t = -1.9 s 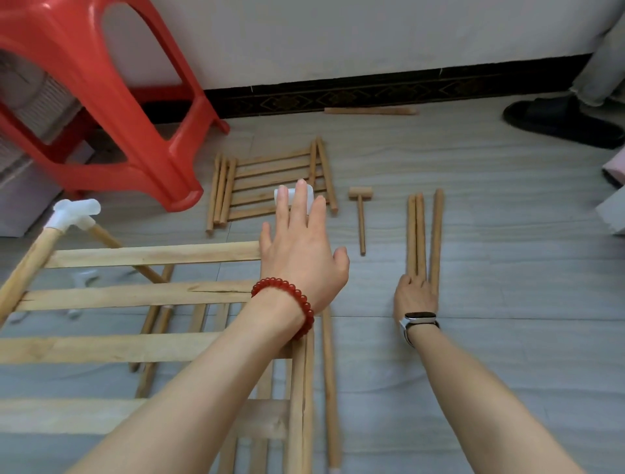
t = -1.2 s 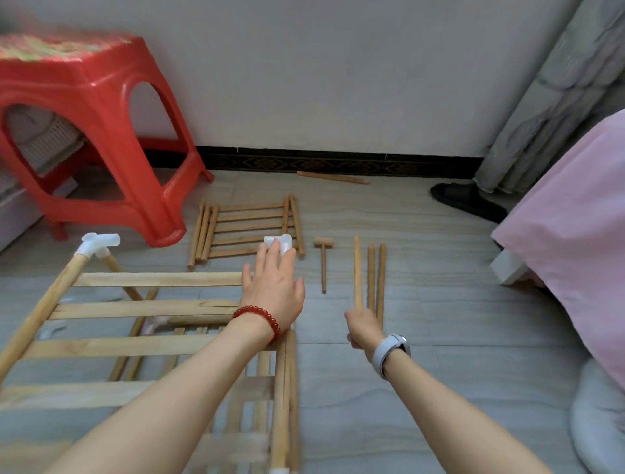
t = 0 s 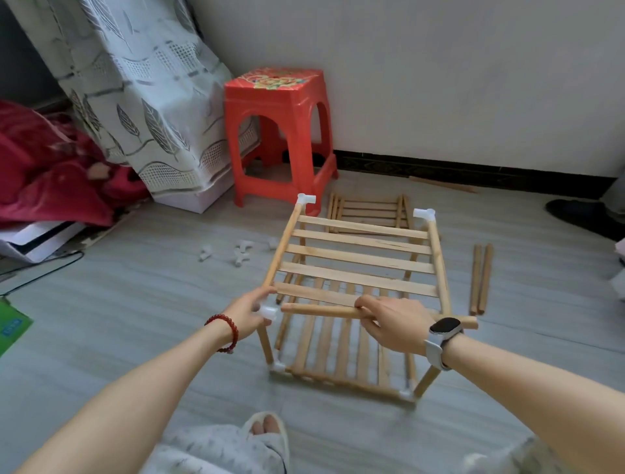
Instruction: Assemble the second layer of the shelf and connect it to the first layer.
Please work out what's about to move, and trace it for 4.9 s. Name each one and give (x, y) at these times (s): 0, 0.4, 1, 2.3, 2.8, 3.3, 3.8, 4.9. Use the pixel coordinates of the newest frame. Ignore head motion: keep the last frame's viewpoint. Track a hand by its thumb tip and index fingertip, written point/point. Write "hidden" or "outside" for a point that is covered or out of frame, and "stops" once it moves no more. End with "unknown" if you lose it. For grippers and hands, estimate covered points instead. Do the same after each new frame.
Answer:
slatted wooden shelf frame with white connectors: (352, 288) (382, 282) (387, 281) (367, 288) (364, 288) (362, 292) (360, 295) (356, 286)
round wooden rod: (376, 315) (437, 287) (450, 268) (377, 326) (387, 341) (393, 342) (397, 337) (397, 337)
left hand: (268, 320)/(278, 291) (309, 287)/(317, 273) (323, 261)/(332, 257) (284, 294)/(284, 285) (411, 333)/(409, 319) (436, 355)/(430, 349) (450, 329)/(456, 300) (444, 305)/(444, 292)
right hand: (357, 311)/(356, 307) (414, 283)/(403, 273) (424, 269)/(409, 255) (354, 332)/(352, 325) (477, 302)/(480, 309) (462, 324)/(476, 340) (463, 328)/(468, 347) (486, 321)/(500, 341)

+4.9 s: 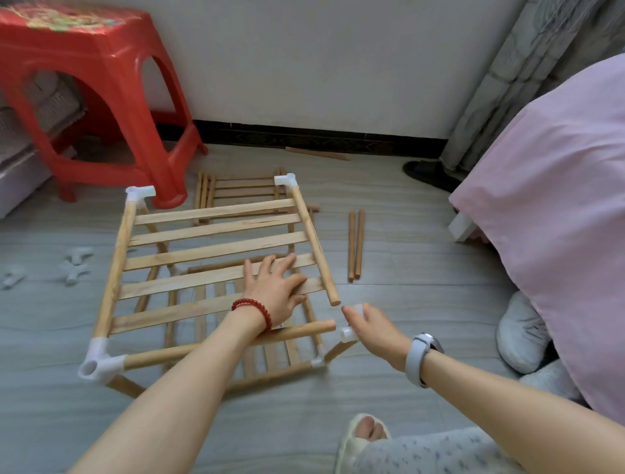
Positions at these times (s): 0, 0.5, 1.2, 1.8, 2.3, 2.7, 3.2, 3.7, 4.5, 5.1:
slatted wooden shelf frame with white connectors: (220, 283) (220, 284) (217, 290) (217, 290) (222, 292) (223, 290) (223, 289) (206, 293) (221, 295) (231, 304)
round wooden rod: (229, 344) (230, 349) (222, 357) (218, 362) (213, 371) (215, 367) (167, 356) (129, 362) (101, 341) (105, 337)
left hand: (304, 291)/(306, 275) (322, 328)/(309, 337) (313, 330)/(303, 337) (318, 344)/(305, 349) (317, 357)/(307, 355) (348, 347)/(313, 357) (283, 392)/(237, 383) (262, 379)/(239, 381) (215, 396)/(197, 400) (158, 364)/(142, 355)
right hand: (341, 301)/(353, 319) (350, 288)/(343, 313) (351, 292)/(334, 310) (350, 291)/(327, 305) (341, 309)/(322, 319) (321, 298)/(318, 317) (288, 331)/(282, 340) (255, 360)/(248, 356) (219, 372)/(213, 368) (202, 384)/(196, 379)

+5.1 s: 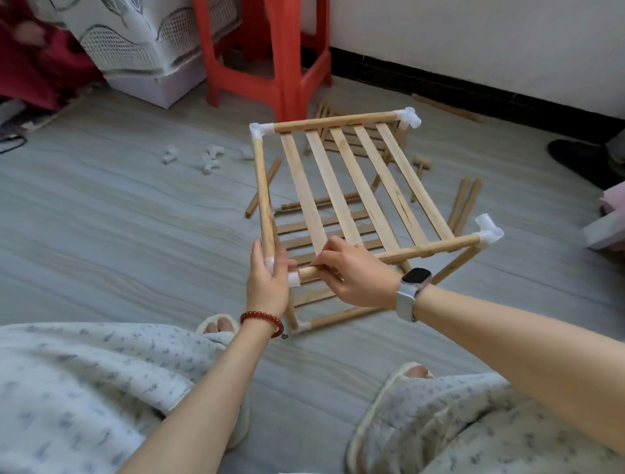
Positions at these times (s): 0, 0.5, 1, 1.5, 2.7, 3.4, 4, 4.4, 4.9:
slatted wooden shelf frame with white connectors: (352, 215) (349, 211) (353, 208) (363, 206) (363, 250) (371, 263) (371, 261) (375, 260) (351, 166)
round wooden rod: (265, 200) (263, 200) (265, 198) (272, 193) hidden (262, 245) (270, 244) (272, 236) (263, 74)
left hand: (287, 240)/(269, 233) (275, 233)/(283, 259) (280, 229)/(284, 254) (284, 227)/(287, 247) (223, 135)/(235, 164) (237, 192)/(241, 198) (247, 177)/(257, 185) (263, 166)/(274, 191) (264, 73)/(265, 118)
right hand: (314, 269)/(307, 266) (317, 238)/(322, 241) (326, 246)/(320, 240) (324, 243)/(319, 239) (279, 133)/(288, 157) (277, 166)/(296, 190) (277, 166)/(296, 193) (343, 177)/(350, 182) (369, 131)/(370, 126)

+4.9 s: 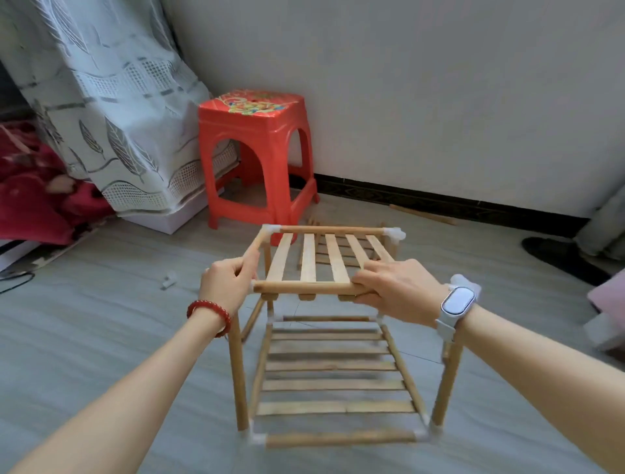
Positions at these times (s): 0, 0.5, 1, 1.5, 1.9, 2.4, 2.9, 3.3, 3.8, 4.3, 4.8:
slatted wooden shelf frame with white connectors: (337, 323) (332, 327) (325, 310) (342, 298) (339, 302) (349, 277) (376, 343) (374, 374) (375, 371) (371, 355) (374, 359)
round wooden rod: (254, 249) (259, 280) (269, 278) (310, 244) (298, 247) (272, 249) (297, 434) outside outside (373, 460) (370, 463)
round wooden rod: (448, 320) (448, 320) (448, 320) (449, 312) (441, 309) (464, 249) (423, 213) (350, 313) (377, 342) (430, 356) (426, 384)
left hand: (255, 248)/(256, 283) (274, 310)/(277, 317) (415, 280)/(411, 249) (407, 271)/(407, 236) (404, 253)/(399, 243) (395, 205)/(391, 202) (293, 271)/(290, 274) (288, 397)/(289, 382) (274, 326)/(287, 350) (277, 326)/(289, 358) (278, 327)/(288, 358)
right hand: (350, 290)/(352, 281) (328, 378)/(338, 371) (459, 324)/(452, 326) (444, 335)/(448, 326) (433, 322)/(430, 323) (465, 261)/(461, 263) (426, 248)/(421, 238) (361, 339)/(359, 330) (362, 349)/(359, 338) (376, 364)/(378, 357) (380, 392)/(386, 388)

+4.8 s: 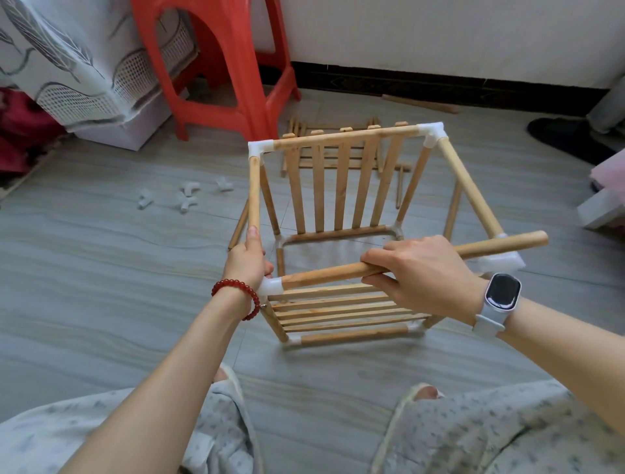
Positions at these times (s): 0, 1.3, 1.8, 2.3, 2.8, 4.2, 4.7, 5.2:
slatted wooden shelf frame with white connectors: (356, 244) (355, 235) (359, 243) (359, 246) (363, 241) (332, 239) (317, 239) (400, 214)
round wooden rod: (353, 335) (355, 327) (357, 338) (367, 349) (378, 341) (341, 337) (331, 338) (490, 313)
round wooden rod: (410, 260) (383, 268) (382, 271) (378, 271) (368, 267) (322, 260) (300, 244) (284, 300)
left hand: (250, 221)/(265, 250) (245, 225)/(259, 253) (248, 223)/(257, 244) (407, 250)/(397, 221) (437, 255)/(434, 245) (391, 252)/(391, 253) (421, 233)/(399, 256) (344, 140)/(328, 214)
right hand: (362, 272)/(369, 269) (325, 277)/(326, 271) (324, 282)/(325, 273) (496, 200)/(485, 212) (481, 221)/(480, 240) (456, 216)/(436, 235) (392, 293)/(386, 291) (376, 203)/(366, 196)

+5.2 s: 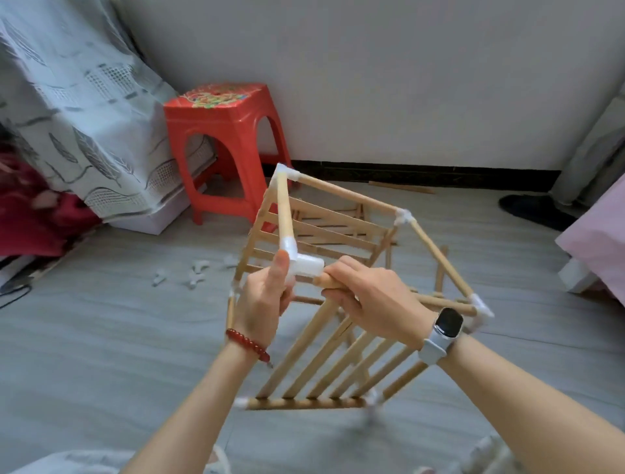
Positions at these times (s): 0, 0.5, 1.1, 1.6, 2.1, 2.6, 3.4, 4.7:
slatted wooden shelf frame with white connectors: (342, 293) (318, 314) (317, 311) (317, 310) (315, 304) (317, 310) (333, 324) (321, 296)
round wooden rod: (415, 371) (415, 354) (407, 357) (405, 357) (406, 349) (413, 349) (437, 317) (370, 230)
round wooden rod: (263, 371) (251, 422) (253, 423) (252, 425) (255, 421) (258, 418) (228, 347) (272, 330)
left hand: (288, 247)/(289, 295) (235, 342)/(232, 345) (232, 339)/(225, 353) (231, 339)/(224, 354) (239, 327)/(248, 347) (236, 328)/(248, 344) (226, 252)/(243, 264) (257, 297)/(257, 299)
right hand: (324, 286)/(323, 278) (263, 381)/(273, 363) (267, 379)/(272, 361) (266, 383)/(272, 365) (278, 378)/(269, 353) (294, 369)/(311, 364) (308, 244)/(299, 223) (294, 382)/(279, 332)

